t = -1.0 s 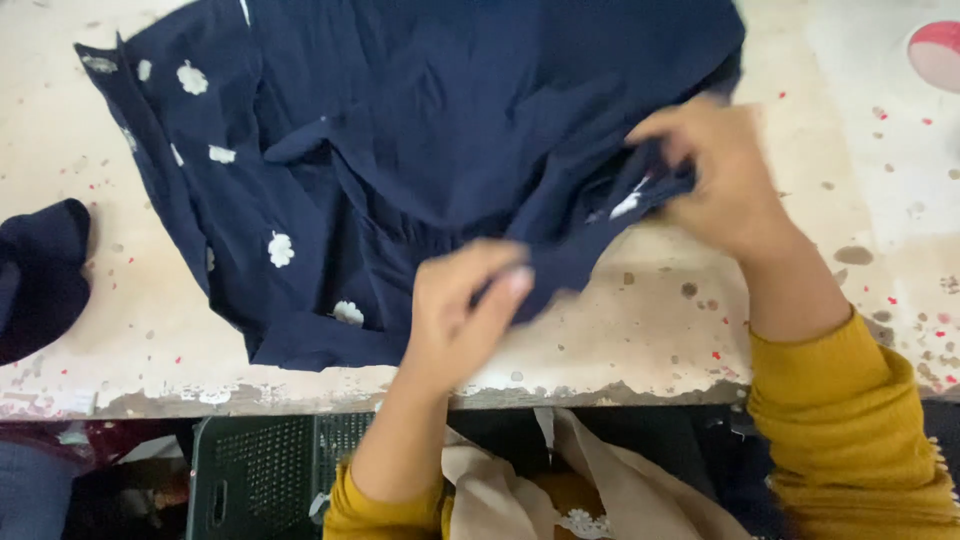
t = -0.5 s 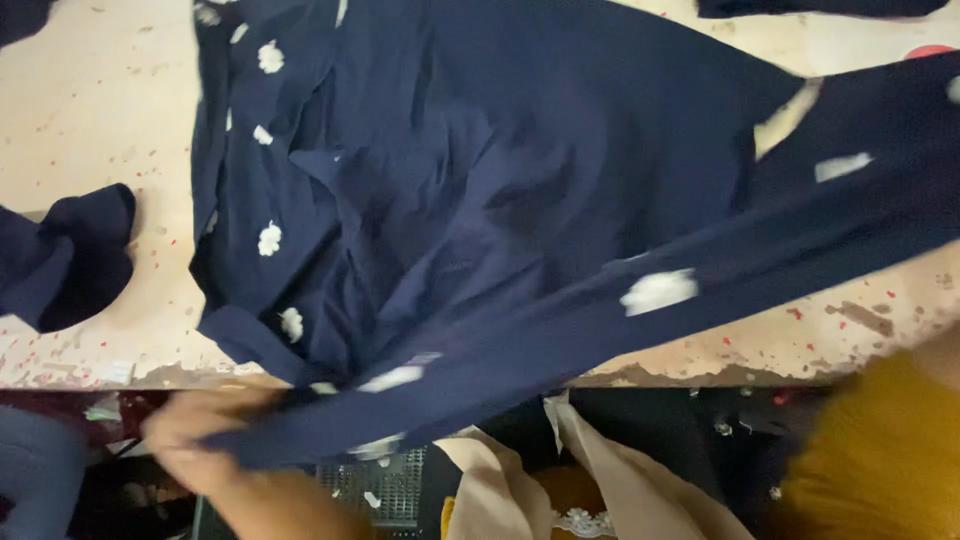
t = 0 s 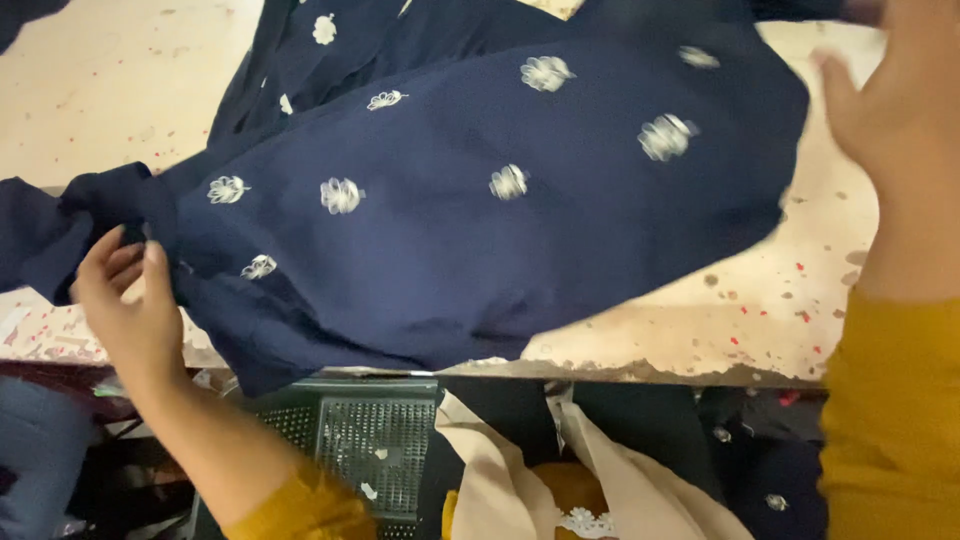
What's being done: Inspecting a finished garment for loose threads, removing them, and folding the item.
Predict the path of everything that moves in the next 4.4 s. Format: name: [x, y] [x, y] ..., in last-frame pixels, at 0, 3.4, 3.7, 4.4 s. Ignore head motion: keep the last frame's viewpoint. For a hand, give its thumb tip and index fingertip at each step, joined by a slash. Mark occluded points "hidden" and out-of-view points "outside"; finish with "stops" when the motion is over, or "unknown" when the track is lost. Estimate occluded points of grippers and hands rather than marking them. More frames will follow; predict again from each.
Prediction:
navy shirt with white embroidered flowers: [465, 202] [596, 191] [595, 194] [591, 211]
left hand: [142, 259]/[129, 246] [290, 267]/[308, 236] [323, 262]/[322, 245] [332, 454]/[314, 479]

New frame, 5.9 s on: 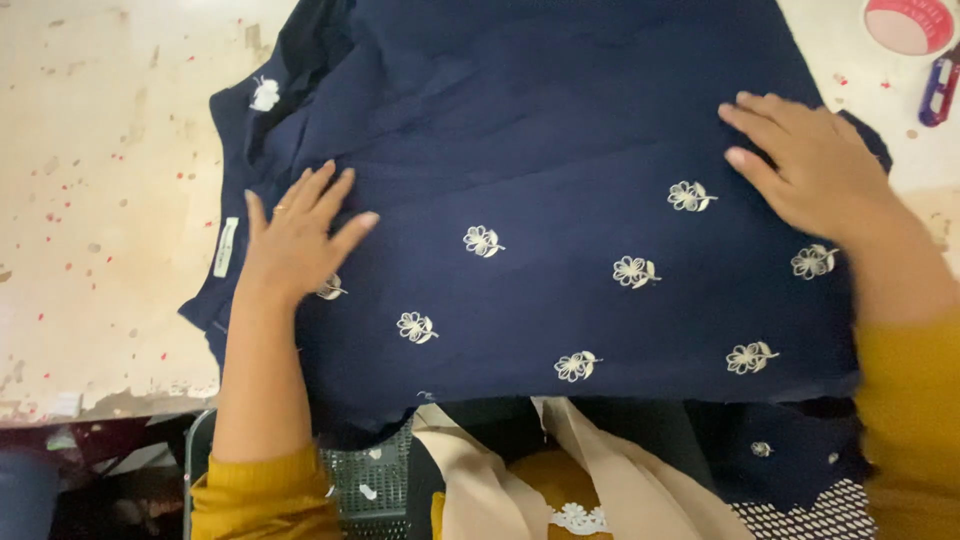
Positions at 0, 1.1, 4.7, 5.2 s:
navy shirt with white embroidered flowers: [540, 210] [525, 205] [489, 188] [501, 163]
left hand: [363, 219]/[350, 172] [288, 225]/[262, 232] [325, 279]/[256, 224] [185, 94]/[180, 72]
right hand: [745, 154]/[739, 112] [807, 107]/[827, 111] unknown

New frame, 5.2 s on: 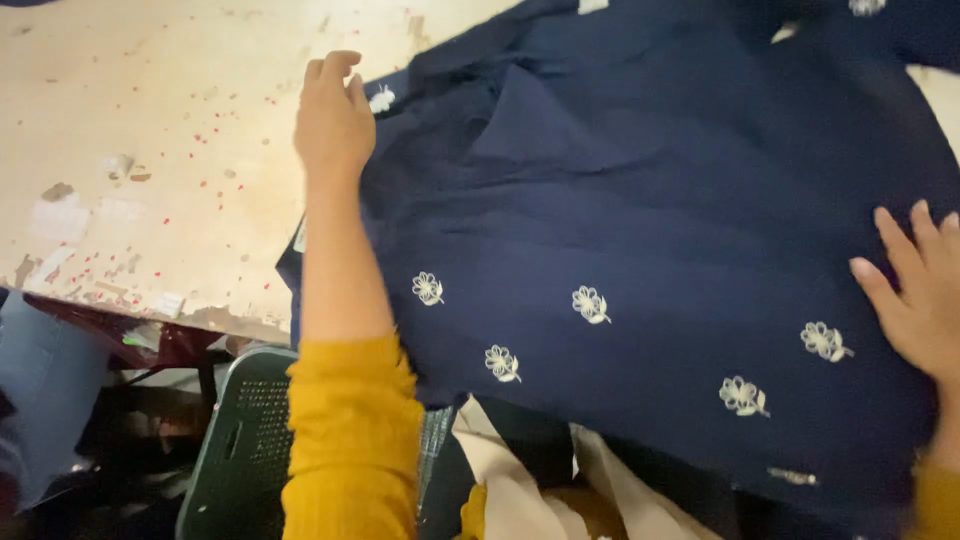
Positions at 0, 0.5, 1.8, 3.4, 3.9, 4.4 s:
navy shirt with white embroidered flowers: [615, 240] [624, 226] [642, 268] [636, 259] [621, 257] [616, 258]
left hand: [353, 90]/[355, 69] [367, 63]/[365, 68] [378, 113]/[402, 125] [537, 295]/[541, 234] [384, 145]/[373, 161] [440, 120]/[434, 97]
right hand: [870, 265]/[887, 216] [866, 282]/[888, 229] outside [860, 307]/[868, 252] unknown

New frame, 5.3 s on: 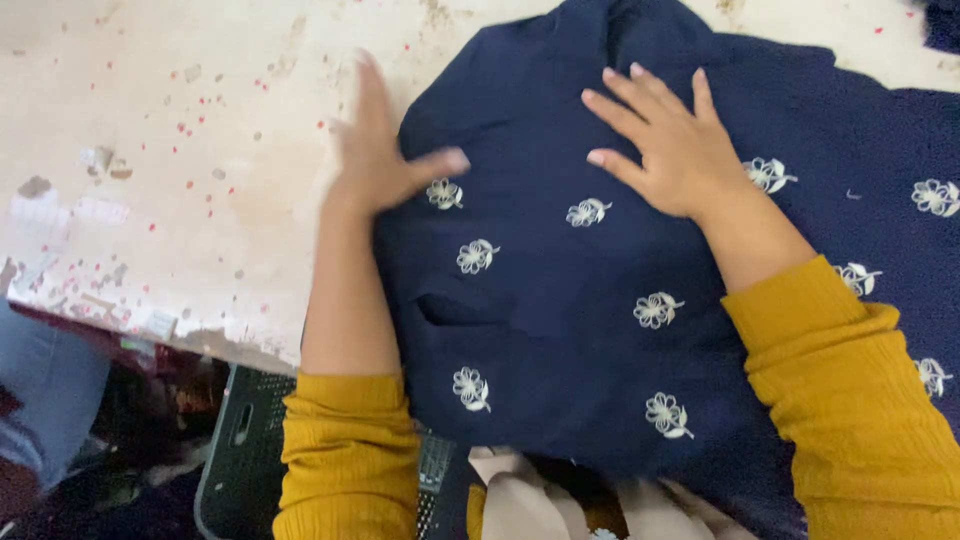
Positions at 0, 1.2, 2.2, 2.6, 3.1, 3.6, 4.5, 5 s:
navy shirt with white embroidered flowers: [653, 270] [651, 278] [690, 284] [661, 284] [673, 288] [683, 286] [709, 301] [706, 283]
left hand: [460, 159]/[356, 61] [408, 303]/[404, 280] [395, 302]/[367, 270] [340, 293]/[302, 262] [338, 295]/[308, 265] [350, 292]/[317, 269] [383, 301]/[340, 275] [404, 305]/[368, 273]
right hand: [595, 156]/[586, 94] [440, 316]/[446, 320] [807, 473]/[797, 452] outside outside outside outside unknown

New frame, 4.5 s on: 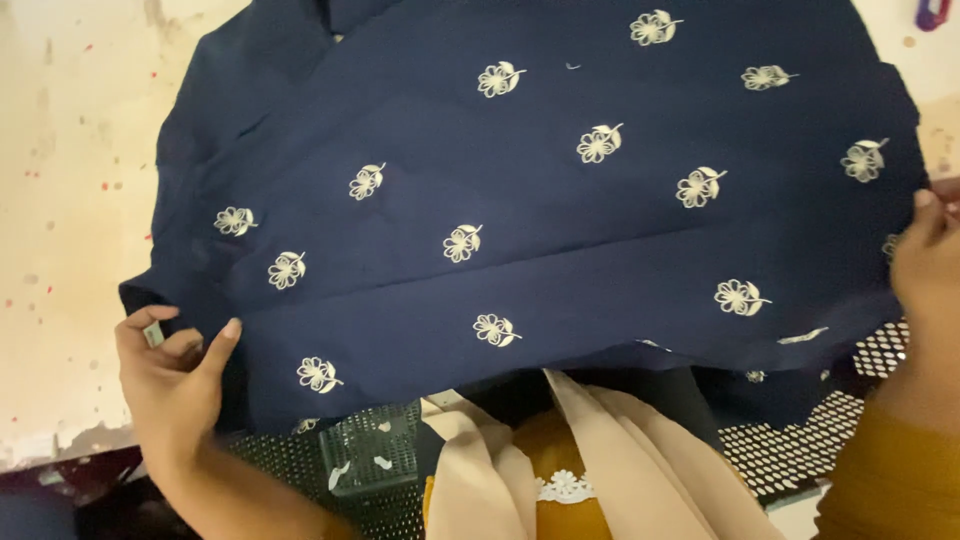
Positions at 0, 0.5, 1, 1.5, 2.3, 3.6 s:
navy shirt with white embroidered flowers: [533, 195] [513, 181] [507, 234] [525, 215] [535, 209] [518, 226]
left hand: [229, 324]/[172, 318] [241, 320]/[176, 306] [294, 251]/[274, 199] [303, 258]/[289, 235] [280, 245]/[280, 228] [223, 205]/[198, 172]

